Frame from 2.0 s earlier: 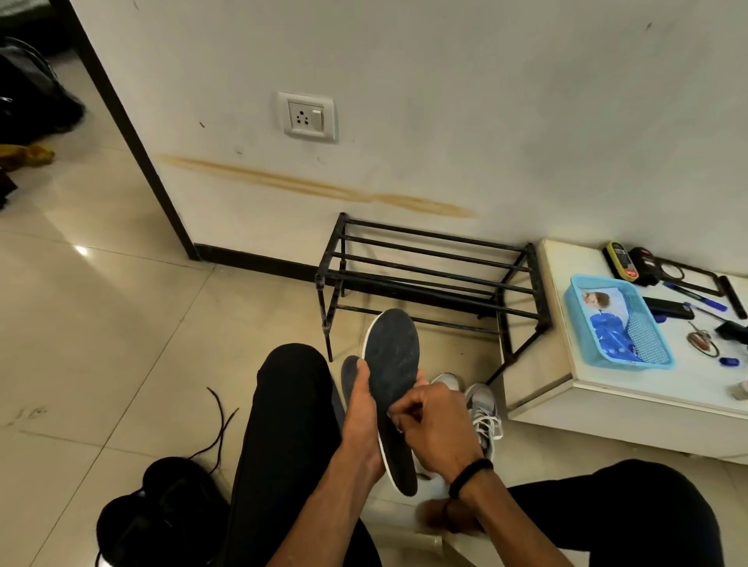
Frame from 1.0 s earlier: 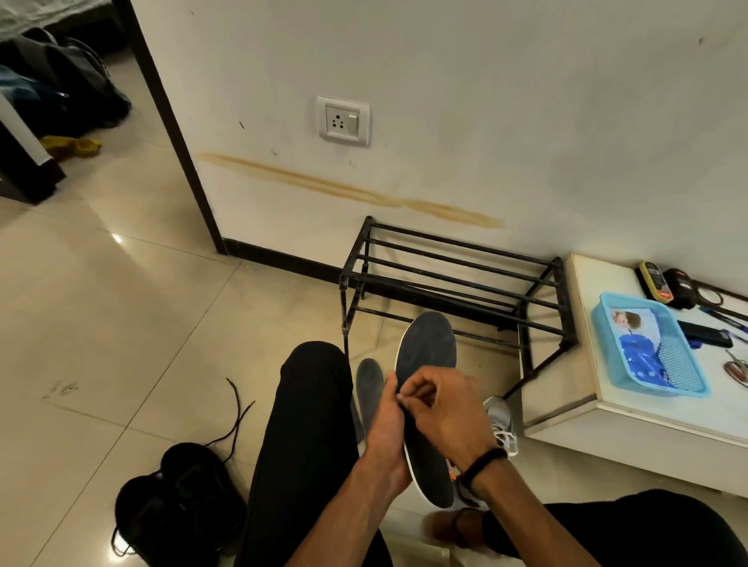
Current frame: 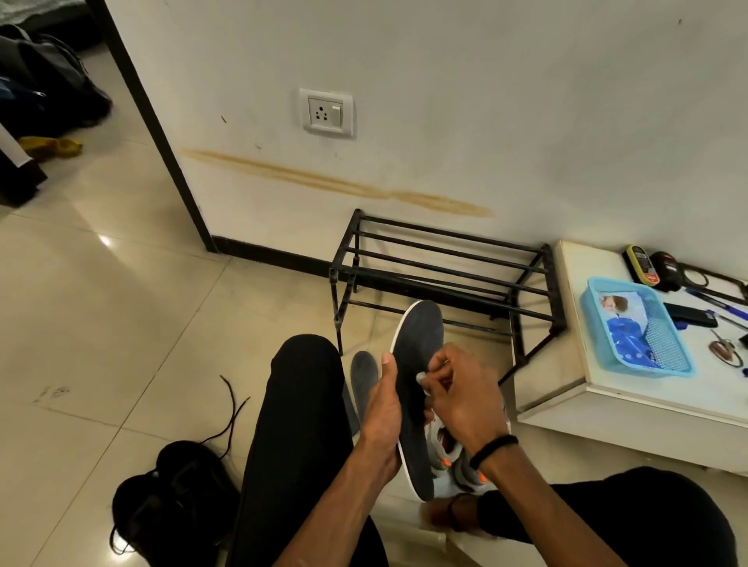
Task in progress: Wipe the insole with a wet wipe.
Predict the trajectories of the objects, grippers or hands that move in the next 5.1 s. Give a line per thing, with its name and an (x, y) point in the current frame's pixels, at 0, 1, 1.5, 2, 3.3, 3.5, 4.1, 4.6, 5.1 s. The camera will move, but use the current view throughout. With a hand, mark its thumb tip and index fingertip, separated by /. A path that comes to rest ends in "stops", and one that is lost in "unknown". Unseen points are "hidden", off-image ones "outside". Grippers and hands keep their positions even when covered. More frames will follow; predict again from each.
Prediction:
dark insole with white edge: (413, 397) (424, 417) (424, 416) (409, 398) (410, 405) (412, 411) (413, 418) (417, 426) (411, 429)
crumpled wet wipe: (422, 379) (426, 391) (435, 357) (404, 453) (407, 382) (421, 366) (409, 372) (439, 335) (402, 351)
left hand: (392, 356)/(431, 370) (410, 366)/(449, 381) (412, 364)/(449, 379) (389, 352)/(434, 364) (391, 355)/(431, 366) (389, 359)/(428, 367) (391, 356)/(432, 368) (399, 355)/(436, 375) (390, 358)/(432, 373)
right hand: (428, 380)/(434, 377) (426, 387)/(424, 378) (435, 353)/(432, 350) (403, 450)/(395, 440) (408, 385)/(405, 382) (417, 367)/(416, 366) (412, 373)/(409, 376) (441, 336)/(439, 336) (405, 349)/(401, 348)

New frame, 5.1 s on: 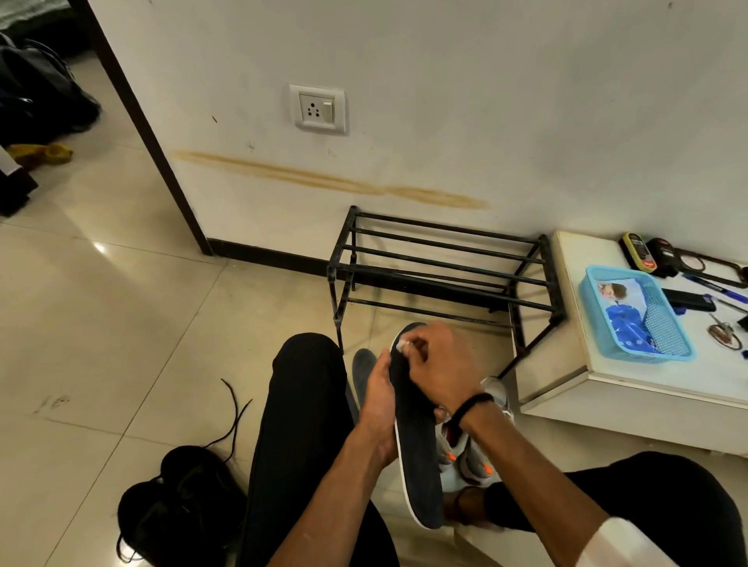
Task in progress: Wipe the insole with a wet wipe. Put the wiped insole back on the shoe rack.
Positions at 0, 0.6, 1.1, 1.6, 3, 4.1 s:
dark insole with white edge: (415, 423) (420, 432) (407, 404) (409, 401) (302, 378) (406, 328)
crumpled wet wipe: (403, 346) (404, 369) (396, 425) (478, 388) (443, 374) (651, 313)
left hand: (391, 353)/(434, 366) (402, 361)/(440, 374) (380, 348)/(432, 366) (392, 355)/(418, 368) (296, 391)/(288, 400) (629, 335)/(630, 322)
right hand: (406, 343)/(402, 342) (405, 368)/(401, 362) (396, 427)/(391, 420) (487, 395)/(471, 382) (445, 381)/(441, 377) (654, 312)/(660, 318)

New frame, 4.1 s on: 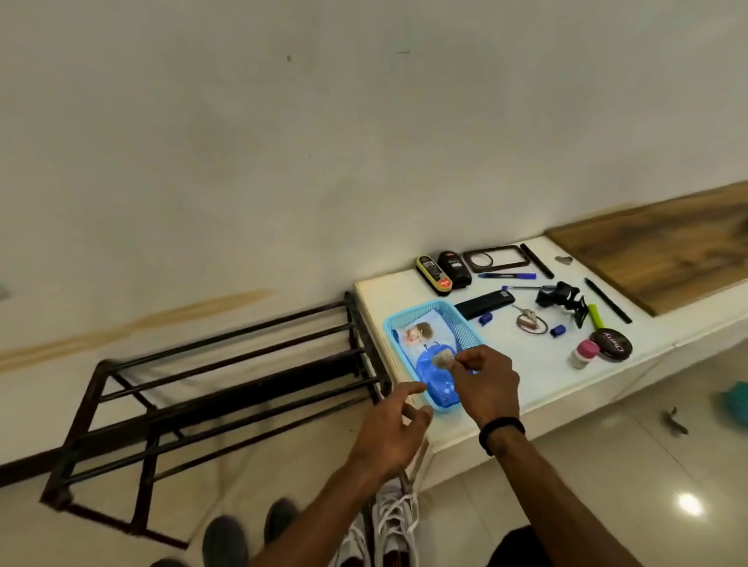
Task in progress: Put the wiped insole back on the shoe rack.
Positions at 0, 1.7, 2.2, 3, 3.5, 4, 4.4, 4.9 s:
grey insole: (280, 519) (280, 519) (280, 519) (234, 516) (208, 515) (285, 400) (297, 401) (300, 405)
dark insole: outside outside outside (287, 555) (296, 491) (343, 390) (342, 389) (337, 391)
crumpled wet wipe: (444, 360) (394, 310) stops
left hand: (429, 406)/(428, 384) (348, 392)/(346, 378) (284, 518)/(283, 526) unknown
right hand: (445, 358)/(453, 362) (376, 364)/(380, 370) (302, 535)/(307, 543) outside (300, 535)/(297, 538) (349, 433)/(348, 429) (356, 423)/(355, 427) (336, 462)/(334, 459)

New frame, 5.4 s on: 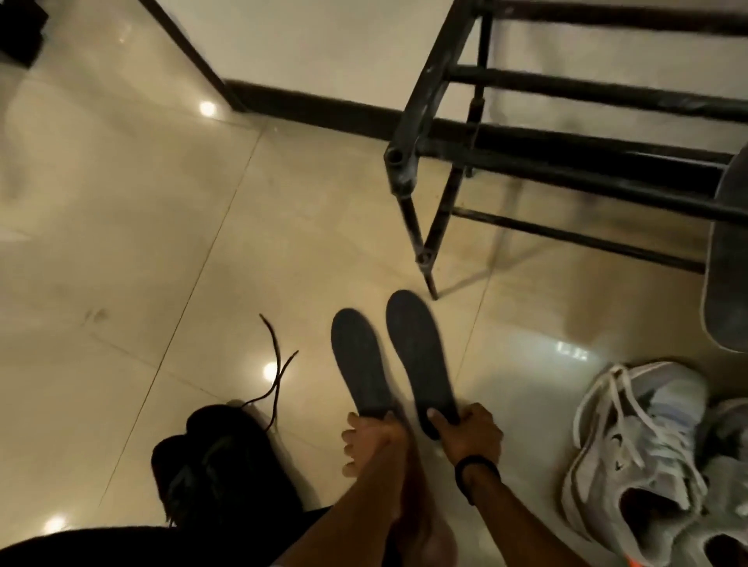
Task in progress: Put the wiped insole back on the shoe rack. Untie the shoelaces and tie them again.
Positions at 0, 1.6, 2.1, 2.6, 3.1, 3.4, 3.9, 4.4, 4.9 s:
dark insole with white edge: (361, 365) (541, 168) outside stops
dark insole: (421, 360) (684, 187) outside stops
grey sneaker with white laces and orange tab: (719, 491) (719, 491) (719, 491) (719, 491) outside outside hidden hidden hidden
left hand: (390, 411)/(358, 421) (486, 231)/(460, 222) outside outside outside outside unknown
right hand: (430, 409)/(452, 418) (636, 304)/(635, 302) outside outside outside outside unknown

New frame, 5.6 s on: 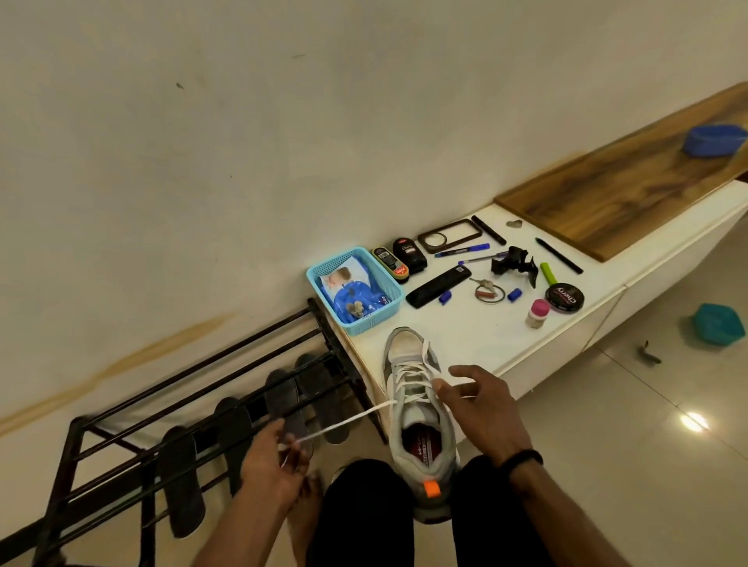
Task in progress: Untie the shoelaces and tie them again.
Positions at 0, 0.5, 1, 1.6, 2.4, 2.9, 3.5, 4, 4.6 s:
left hand: (290, 424)/(293, 429) (377, 395)/(382, 384) (397, 381)/(400, 379) (396, 384)/(390, 389) (397, 368)/(395, 370) (395, 373)/(388, 379) (399, 366)/(395, 357) (399, 367)/(391, 361) (371, 372)/(368, 423)
right hand: (433, 384)/(446, 373) (495, 376)/(502, 388) (430, 383)/(426, 385) (422, 375)/(430, 383) (417, 372)/(421, 375) (422, 370)/(425, 377) (413, 364)/(419, 363) (410, 356)/(410, 359) (445, 372)/(455, 412)

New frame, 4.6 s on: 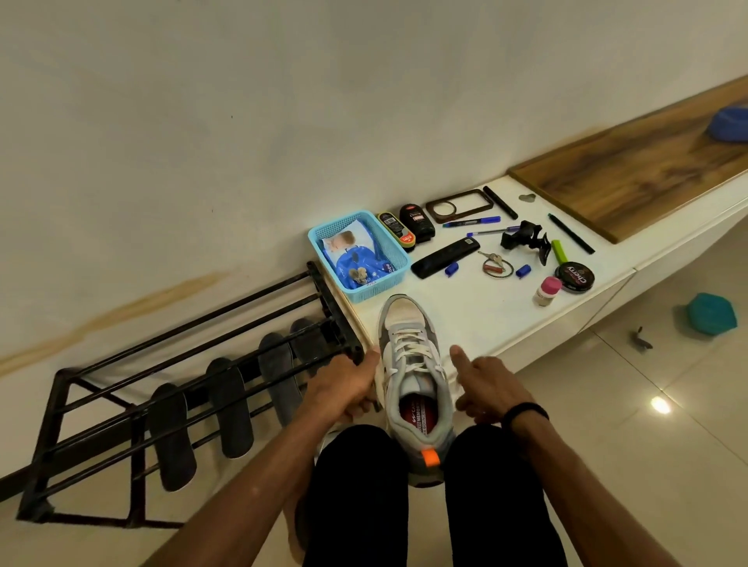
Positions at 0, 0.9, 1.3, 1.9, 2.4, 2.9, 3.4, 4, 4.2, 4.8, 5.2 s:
grey sneaker with white laces and orange tab: (415, 387) (408, 386) (401, 386) (413, 392) (410, 389) (420, 350) (420, 356) (421, 349) (421, 348) (419, 359) (415, 362)
left hand: (377, 340)/(370, 392) (354, 348)/(357, 351) (352, 351)/(358, 354) (357, 343)/(363, 349) (324, 331)/(333, 334) (350, 214)/(362, 225) (390, 327)/(367, 343) (388, 317)/(395, 323) (391, 313)/(396, 319) (395, 141)/(405, 152) (345, 170)/(356, 175)
right hand: (453, 345)/(459, 385) (411, 396)/(414, 385) (392, 390)/(396, 385) (463, 350)/(443, 340) (524, 343)/(532, 327) (493, 247)/(494, 229) (480, 237)/(502, 213) (454, 336)/(452, 337) (467, 323)/(462, 325) (454, 208)/(456, 212) (421, 338)/(411, 311)

